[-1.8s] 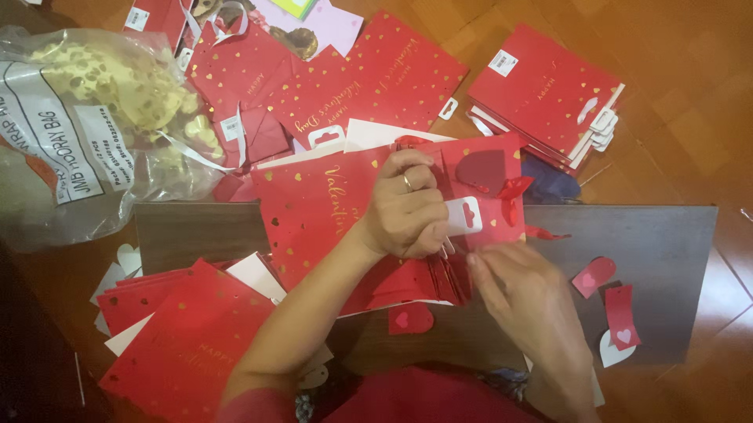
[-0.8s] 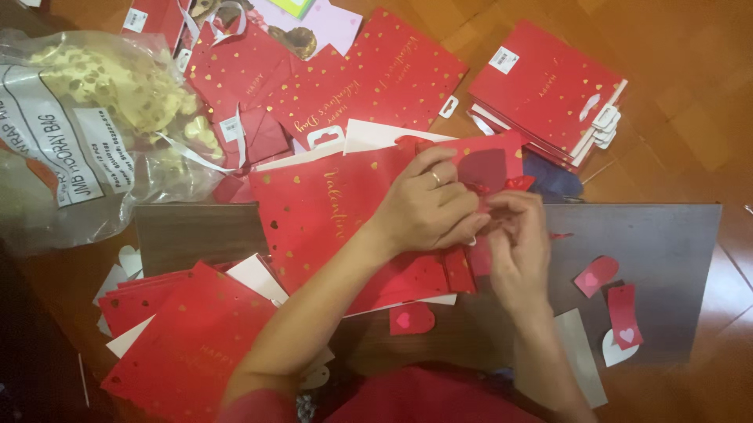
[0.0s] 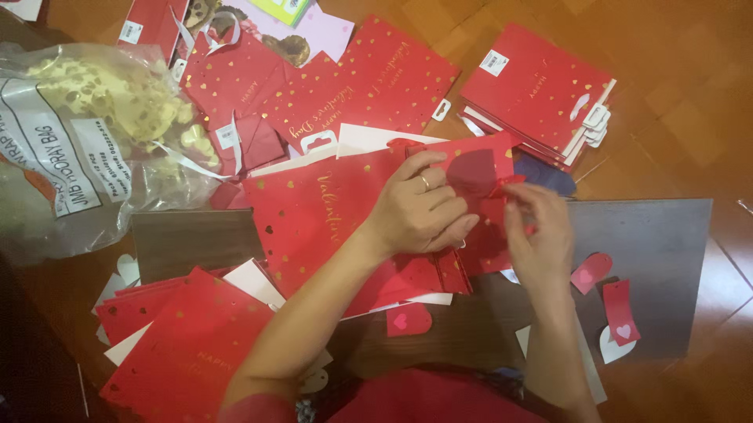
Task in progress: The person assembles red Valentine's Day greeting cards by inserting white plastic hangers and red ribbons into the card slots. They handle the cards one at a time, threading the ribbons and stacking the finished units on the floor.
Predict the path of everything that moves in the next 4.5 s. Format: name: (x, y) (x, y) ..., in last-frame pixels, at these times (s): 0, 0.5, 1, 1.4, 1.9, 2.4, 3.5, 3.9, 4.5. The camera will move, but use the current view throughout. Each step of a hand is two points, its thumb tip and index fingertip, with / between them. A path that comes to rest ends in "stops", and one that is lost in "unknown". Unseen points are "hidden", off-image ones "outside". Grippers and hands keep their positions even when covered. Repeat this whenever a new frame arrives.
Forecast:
left hand: (475, 215)/(451, 213) (470, 210)/(447, 212) (467, 208)/(448, 212) (475, 224)/(479, 197) (468, 231)/(441, 225) (486, 243)/(499, 215) (487, 238)/(493, 210) (482, 225)/(465, 220) (476, 235)/(458, 230)
right hand: (509, 206)/(509, 189) (485, 180)/(497, 147) (530, 190)/(531, 191) (517, 217)/(515, 219) (480, 232)/(478, 215) (488, 257)/(477, 247) (490, 239)/(477, 225) (556, 256)/(548, 237) (489, 245)/(473, 205)

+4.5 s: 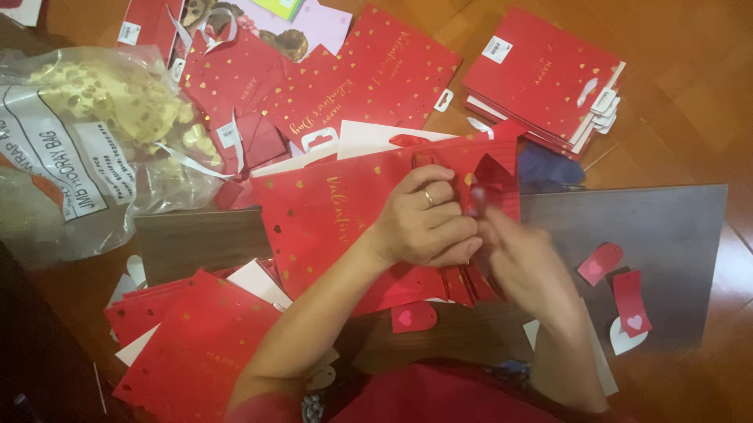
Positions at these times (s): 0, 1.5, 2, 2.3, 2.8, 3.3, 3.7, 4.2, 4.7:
left hand: (481, 233)/(462, 228) (477, 227)/(459, 220) (480, 228)/(457, 221) (476, 227)/(453, 224) (470, 221)/(453, 221) (466, 225)/(447, 225) (459, 238)/(439, 236) (467, 231)/(445, 232) (467, 229)/(450, 227)
right hand: (496, 242)/(479, 201) (499, 222)/(500, 194) (497, 231)/(495, 189) (482, 223)/(480, 175) (504, 223)/(491, 204) (487, 232)/(478, 210) (467, 254)/(452, 244) (522, 255)/(520, 221) (505, 245)/(497, 228)

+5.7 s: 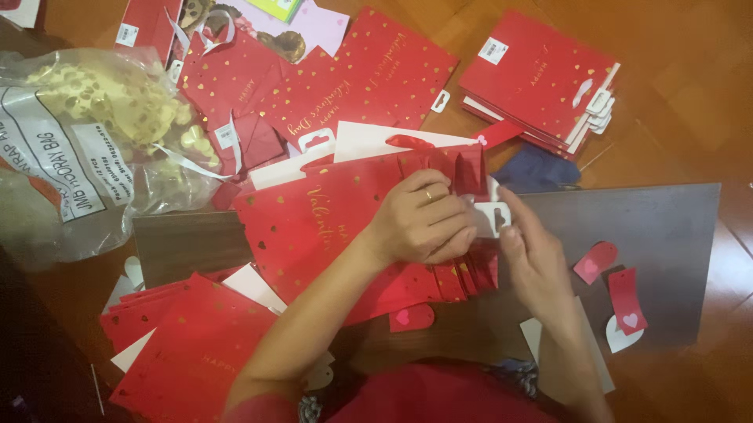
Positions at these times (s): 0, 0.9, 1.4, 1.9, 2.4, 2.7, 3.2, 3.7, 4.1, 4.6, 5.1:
stack of red Valentine's gift bags: (358, 240) (338, 247) (320, 254) (334, 252) (377, 232) (379, 231) (377, 249) (372, 250) (367, 242) (355, 240) (358, 241)
white gift bag with pink hearts: (369, 139) (400, 146) (438, 280) (468, 275) (520, 216) (513, 210) (501, 201) hidden hidden hidden hidden
white gift bag with pink hearts and hanger: (291, 168) (291, 168) (333, 161) (394, 176) (421, 134) (421, 134) (421, 134) (421, 134) (421, 134) (433, 151) (437, 158)
left hand: (471, 226)/(467, 218) (455, 234)/(430, 225) (438, 227)/(411, 232) (433, 243)/(408, 251) (503, 210)/(485, 207) (492, 212)/(475, 213) (492, 282)/(476, 256) (496, 259)/(485, 246) (498, 235)/(474, 217) (443, 209)/(435, 205) (449, 218)/(438, 212)
right hand: (505, 225)/(508, 190) (452, 200)/(439, 189) (389, 176)/(383, 145) (442, 191)/(445, 168) (528, 151)/(507, 136) (520, 240)/(525, 212) (485, 270)/(485, 241) (478, 255)/(474, 220) (486, 230)/(484, 202) (477, 208)/(475, 194) (482, 227)/(476, 213)

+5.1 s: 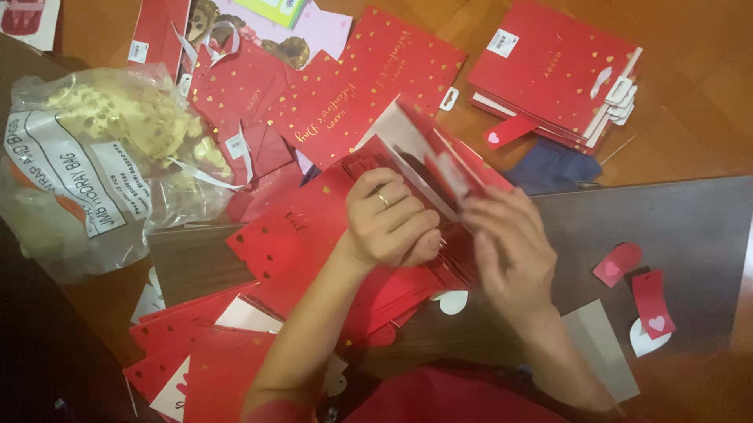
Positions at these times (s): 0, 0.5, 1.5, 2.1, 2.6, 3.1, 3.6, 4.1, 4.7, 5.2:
white gift bag with pink hearts and hanger: (421, 165) (432, 175) (432, 175) (447, 186) (452, 188) (447, 187) (443, 188) hidden hidden hidden
left hand: (439, 225)/(429, 219) (445, 227)/(437, 220) (440, 223)/(423, 216) (451, 232)/(448, 208) (460, 208)/(457, 195) (443, 201)/(436, 196) (437, 208)/(448, 195) (430, 232)/(430, 220) (433, 225)/(428, 222) (434, 227)/(429, 227)
right hand: (479, 230)/(471, 216) (467, 244)/(466, 207) (474, 234)/(472, 218) (473, 261)/(463, 249) (494, 208)/(493, 181) (481, 220)/(479, 190) (480, 220)/(470, 207) (461, 232)/(443, 210) (464, 225)/(458, 215) (450, 226)/(449, 219)

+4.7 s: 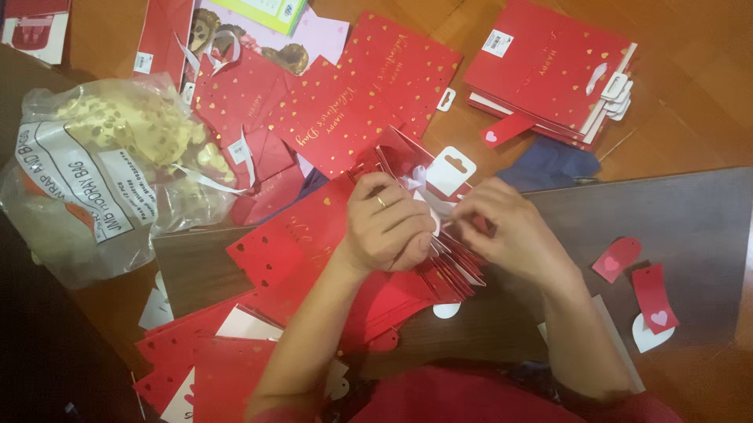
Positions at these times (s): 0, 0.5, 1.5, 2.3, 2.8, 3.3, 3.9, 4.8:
stack of red Valentine's gift bags: (347, 253) (345, 255) (350, 250) (347, 260) (353, 268) (365, 266) (364, 263) (374, 268)
left hand: (432, 227)/(426, 224) (433, 230)/(428, 229) (459, 212)/(454, 205) (423, 228)/(420, 197) (422, 220)/(424, 183) (458, 186)/(443, 185) (460, 189)/(443, 195) (461, 220)/(449, 216)
right hand: (463, 227)/(457, 216) (450, 228)/(449, 221) (477, 206)/(475, 178) (420, 291)/(456, 212) (432, 276)/(446, 217) (465, 237)/(461, 208) (475, 231)/(477, 197) (483, 261)/(476, 246)

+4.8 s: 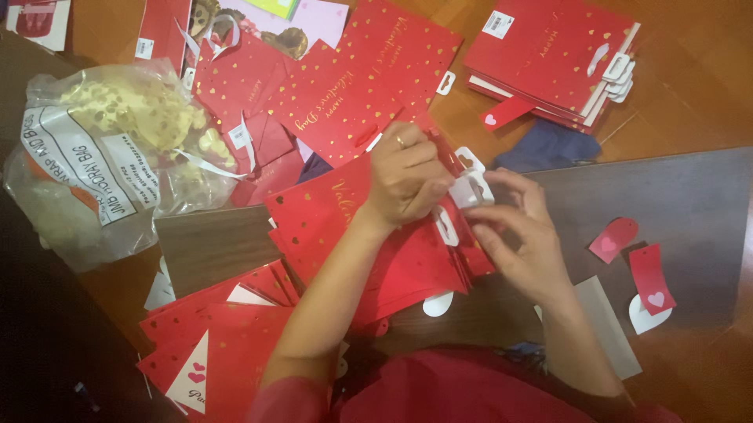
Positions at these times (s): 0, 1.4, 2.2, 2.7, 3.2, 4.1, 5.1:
left hand: (455, 182)/(444, 182) (442, 187)/(448, 175) (440, 197)/(441, 179) (424, 193)/(418, 186) (398, 187)/(407, 185) (402, 202)/(394, 192) (441, 133)/(406, 114)
right hand: (480, 230)/(472, 214) (457, 224)/(457, 220) (467, 244)/(461, 234) (472, 247)/(464, 237) (439, 284)/(431, 251) (447, 253)/(447, 229) (462, 251)/(510, 190)

